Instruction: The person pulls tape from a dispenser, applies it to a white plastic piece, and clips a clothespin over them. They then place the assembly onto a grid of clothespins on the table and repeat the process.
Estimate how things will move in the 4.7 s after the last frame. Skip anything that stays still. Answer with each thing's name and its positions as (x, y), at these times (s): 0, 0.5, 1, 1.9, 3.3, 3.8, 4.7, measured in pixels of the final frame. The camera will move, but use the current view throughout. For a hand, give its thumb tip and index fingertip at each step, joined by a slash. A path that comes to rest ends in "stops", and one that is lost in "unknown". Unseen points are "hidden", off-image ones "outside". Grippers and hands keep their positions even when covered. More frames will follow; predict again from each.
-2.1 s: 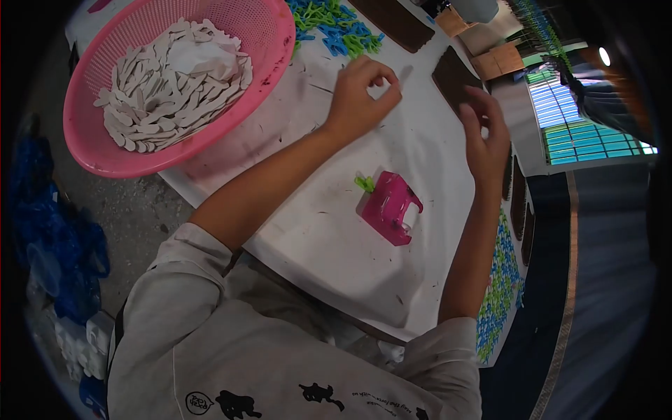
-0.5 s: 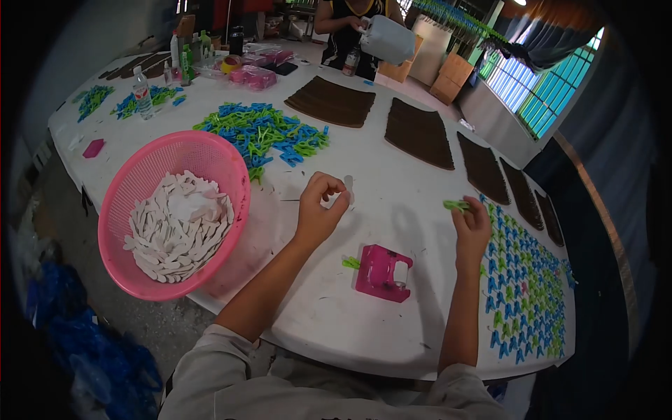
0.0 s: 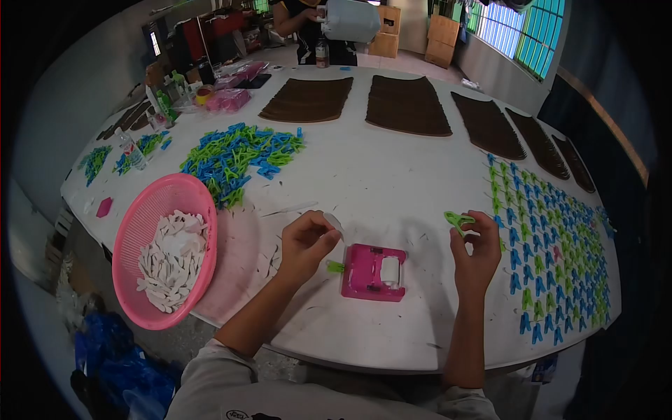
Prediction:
green clothespin: (459, 219) (433, 224) (431, 226) (397, 248) (390, 251) (389, 251) (390, 262)
flat white plastic piece: (335, 225) (343, 221) (350, 228) (361, 241) (370, 248) (371, 248) (376, 258)
right hand: (452, 231)/(467, 215) (429, 237)/(446, 216) (426, 237)/(442, 217) (401, 259)/(412, 240) (393, 260)/(402, 238) (393, 261)/(401, 237) (382, 268)/(388, 253)

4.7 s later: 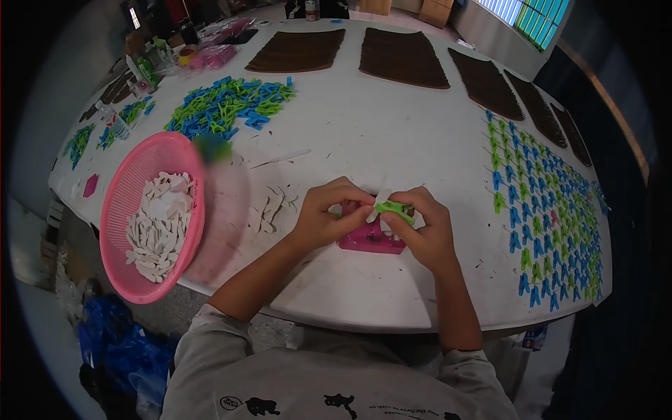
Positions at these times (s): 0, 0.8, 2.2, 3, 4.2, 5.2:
green clothespin: (394, 209) (394, 210) (391, 211) (388, 207) (388, 208) (393, 224)
right hand: (385, 216)/(391, 199) (385, 215)/(387, 203) (382, 216)/(384, 204) (389, 213)/(388, 203) (387, 214)/(387, 205) (394, 226)/(400, 213)

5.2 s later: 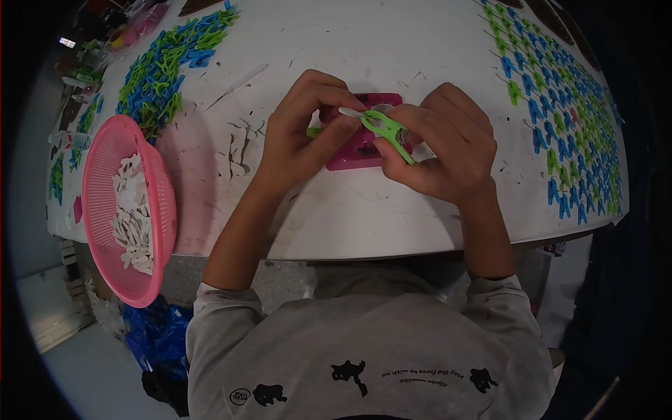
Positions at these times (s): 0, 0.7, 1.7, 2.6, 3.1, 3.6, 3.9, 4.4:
green clothespin: (386, 130) (388, 141) (399, 160) (402, 166) (409, 169) (400, 131) (399, 133) (395, 132)
flat white plastic piece: (354, 113) (353, 124) (362, 158) (366, 171) (366, 169) (370, 127) stops
left hand: (352, 121)/(357, 108) (352, 128)/(357, 112) (369, 147)/(363, 131) (374, 157)/(367, 146) (380, 161)/(370, 139) (364, 141)/(358, 128) (358, 140)/(353, 135) (352, 142)/(350, 137)
right hand: (390, 132)/(394, 112) (385, 137)/(396, 118) (379, 173)/(402, 128) (383, 190)/(407, 135) (383, 191)/(400, 137) (395, 146)/(392, 124) (388, 147)/(383, 127) (383, 144)/(379, 129)

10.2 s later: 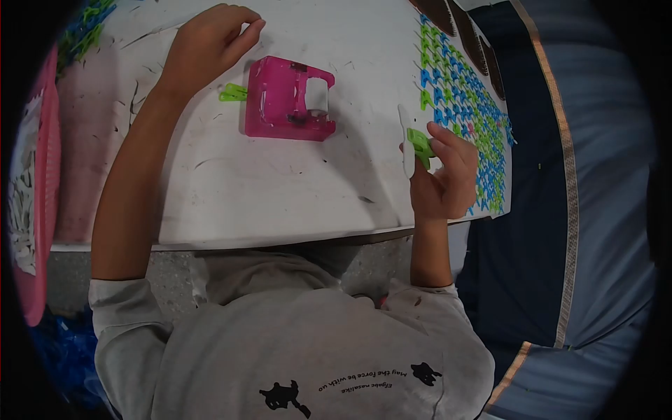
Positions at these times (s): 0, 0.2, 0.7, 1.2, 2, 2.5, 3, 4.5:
green clothespin: (420, 146) (417, 142) (400, 141) (415, 123) (417, 123) (415, 123) (414, 123) (422, 123)
flat white plastic piece: (406, 143) (414, 132) (404, 129) (412, 114) (412, 111) (411, 111) (409, 111) (419, 113)
right hand: (403, 144)/(431, 134) (405, 144)/(426, 134) (408, 149)/(403, 143) (419, 130)/(418, 135) (418, 124)/(421, 129) (415, 124)/(418, 129) (414, 134)/(417, 138) (421, 134)/(422, 139)

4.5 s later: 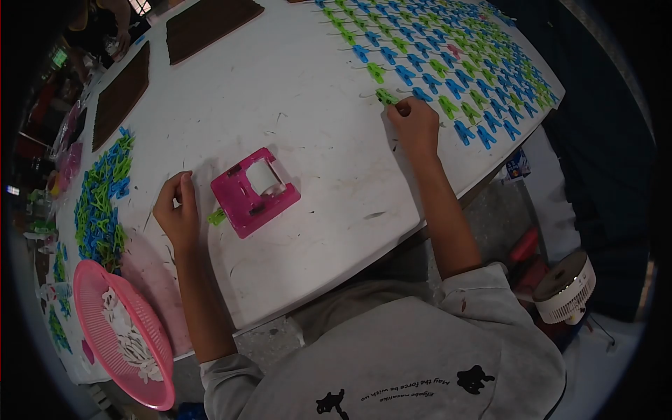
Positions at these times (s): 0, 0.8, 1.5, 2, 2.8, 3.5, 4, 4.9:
clear plastic dropper: hidden hidden hidden hidden (155, 199) (137, 199) (129, 217) (134, 216)
left hand: (186, 175)/(186, 174) (185, 176)/(186, 173) (175, 181)/(175, 177) (167, 183)/(165, 179) (142, 225)/(131, 219) (130, 217)/(128, 220) (131, 231)/(129, 240) (145, 230)/(136, 223)
right hand: (390, 109)/(398, 111) (393, 104)/(401, 109) (382, 142)/(395, 132) (378, 157)/(385, 141) (275, 105)/(272, 94) (280, 108)/(279, 98) (281, 109)/(280, 100) (276, 111)/(276, 103)

